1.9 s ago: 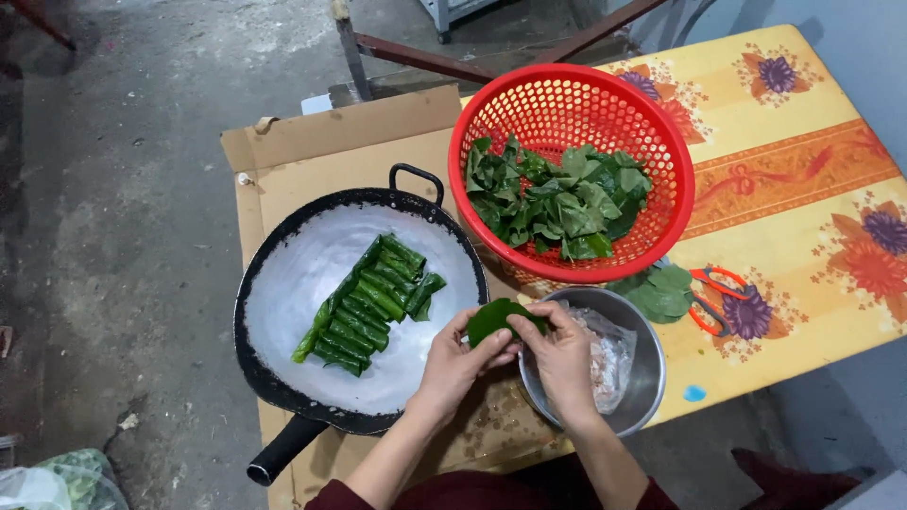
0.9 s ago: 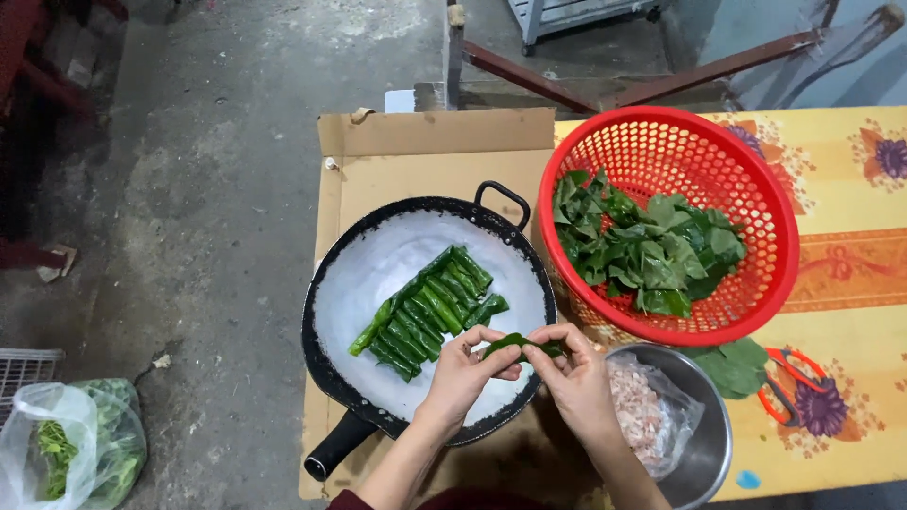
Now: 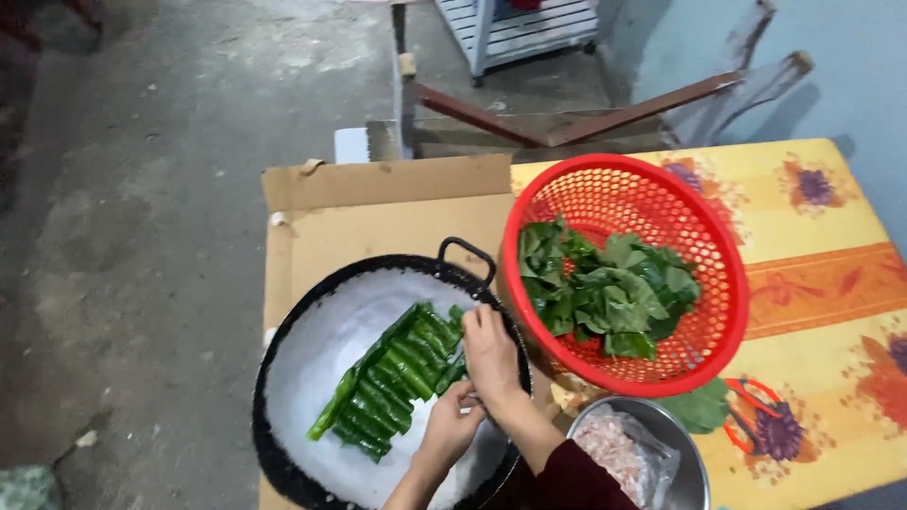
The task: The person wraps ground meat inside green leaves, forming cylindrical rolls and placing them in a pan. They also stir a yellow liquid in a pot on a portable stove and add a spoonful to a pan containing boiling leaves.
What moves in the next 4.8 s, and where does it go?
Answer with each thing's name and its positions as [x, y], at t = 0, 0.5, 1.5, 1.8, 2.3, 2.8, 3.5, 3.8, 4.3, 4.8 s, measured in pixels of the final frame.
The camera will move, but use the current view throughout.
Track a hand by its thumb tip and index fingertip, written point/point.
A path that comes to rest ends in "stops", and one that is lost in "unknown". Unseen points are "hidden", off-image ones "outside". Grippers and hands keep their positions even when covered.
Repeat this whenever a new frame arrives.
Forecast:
large green wrapping leaf: hidden hidden hidden hidden [655, 287] [604, 319] [609, 311] [656, 349] [580, 471] [576, 502]
left hand: [480, 409]/[487, 389] [453, 384]/[459, 368] [458, 380]/[455, 372] [466, 376]/[459, 369] [490, 381]/[492, 374] [505, 397]/[504, 390] [538, 421]/[540, 414] [595, 421]/[580, 385] [599, 487]/[592, 385] [551, 477]/[554, 420]
right hand: [475, 335]/[471, 329] [483, 340]/[476, 336] [664, 295]/[665, 287] [634, 258]/[649, 236] [669, 266]/[672, 254] [630, 327]/[636, 306] [630, 314]/[631, 297] [677, 379]/[690, 350] [619, 456]/[614, 415] [618, 479]/[592, 463]

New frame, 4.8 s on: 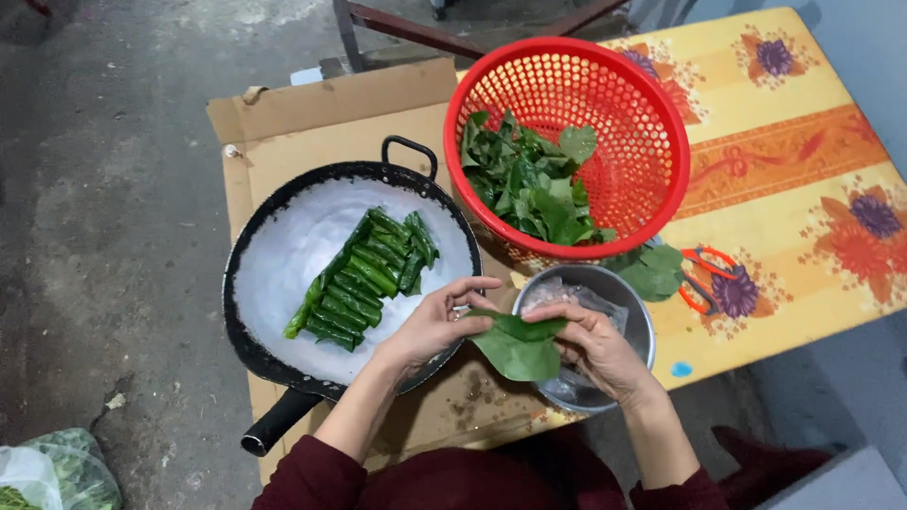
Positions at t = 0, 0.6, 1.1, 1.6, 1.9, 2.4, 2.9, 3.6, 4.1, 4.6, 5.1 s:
large green wrapping leaf: [516, 344] [505, 401] [510, 423] [512, 422] [511, 421] [514, 420] [514, 419] [513, 416] [526, 348] [529, 359] [524, 351]
small portion of ground meat: hidden hidden hidden hidden hidden hidden hidden [568, 364] [597, 334] [549, 317] [531, 307]
left hand: [491, 324]/[494, 280] [511, 404]/[521, 380] [521, 427]/[534, 354] [521, 423]/[536, 350] [518, 420]/[539, 347] [519, 422]/[540, 351] [520, 420]/[538, 352] [519, 418]/[540, 349] [526, 337]/[528, 325] [534, 348]/[547, 309] [524, 321]/[532, 303]
right hand: [552, 318]/[530, 312] [563, 373]/[572, 349] [559, 356]/[588, 315] [581, 368]/[600, 339] [583, 364]/[591, 353] [554, 357]/[586, 353] [573, 351]/[582, 351] [567, 340]/[576, 357] [610, 333]/[608, 323] [531, 327]/[543, 299] [528, 329]/[527, 311]

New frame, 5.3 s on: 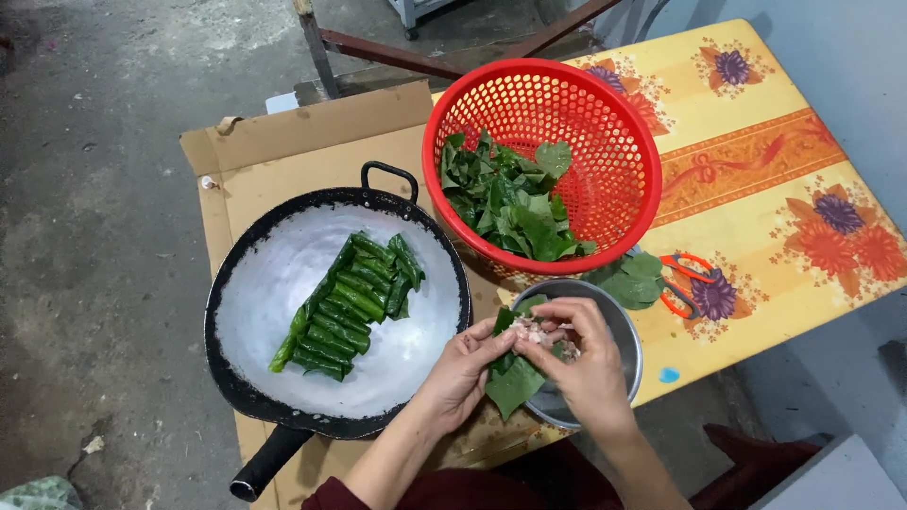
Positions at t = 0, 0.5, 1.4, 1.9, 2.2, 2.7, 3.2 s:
small portion of ground meat: [531, 331] [521, 333] [522, 325] [503, 320] stops
left hand: [516, 337]/[521, 319] [507, 336]/[519, 316] [507, 334]/[519, 312] [487, 331]/[502, 300] [496, 335]/[512, 309] [496, 322]/[509, 309] [491, 320]/[506, 311]
right hand: [519, 345]/[533, 312] [524, 339]/[517, 309] [511, 342]/[506, 311] [527, 336]/[515, 309] [526, 329]/[511, 314] [498, 348]/[495, 302] [510, 329]/[501, 308]

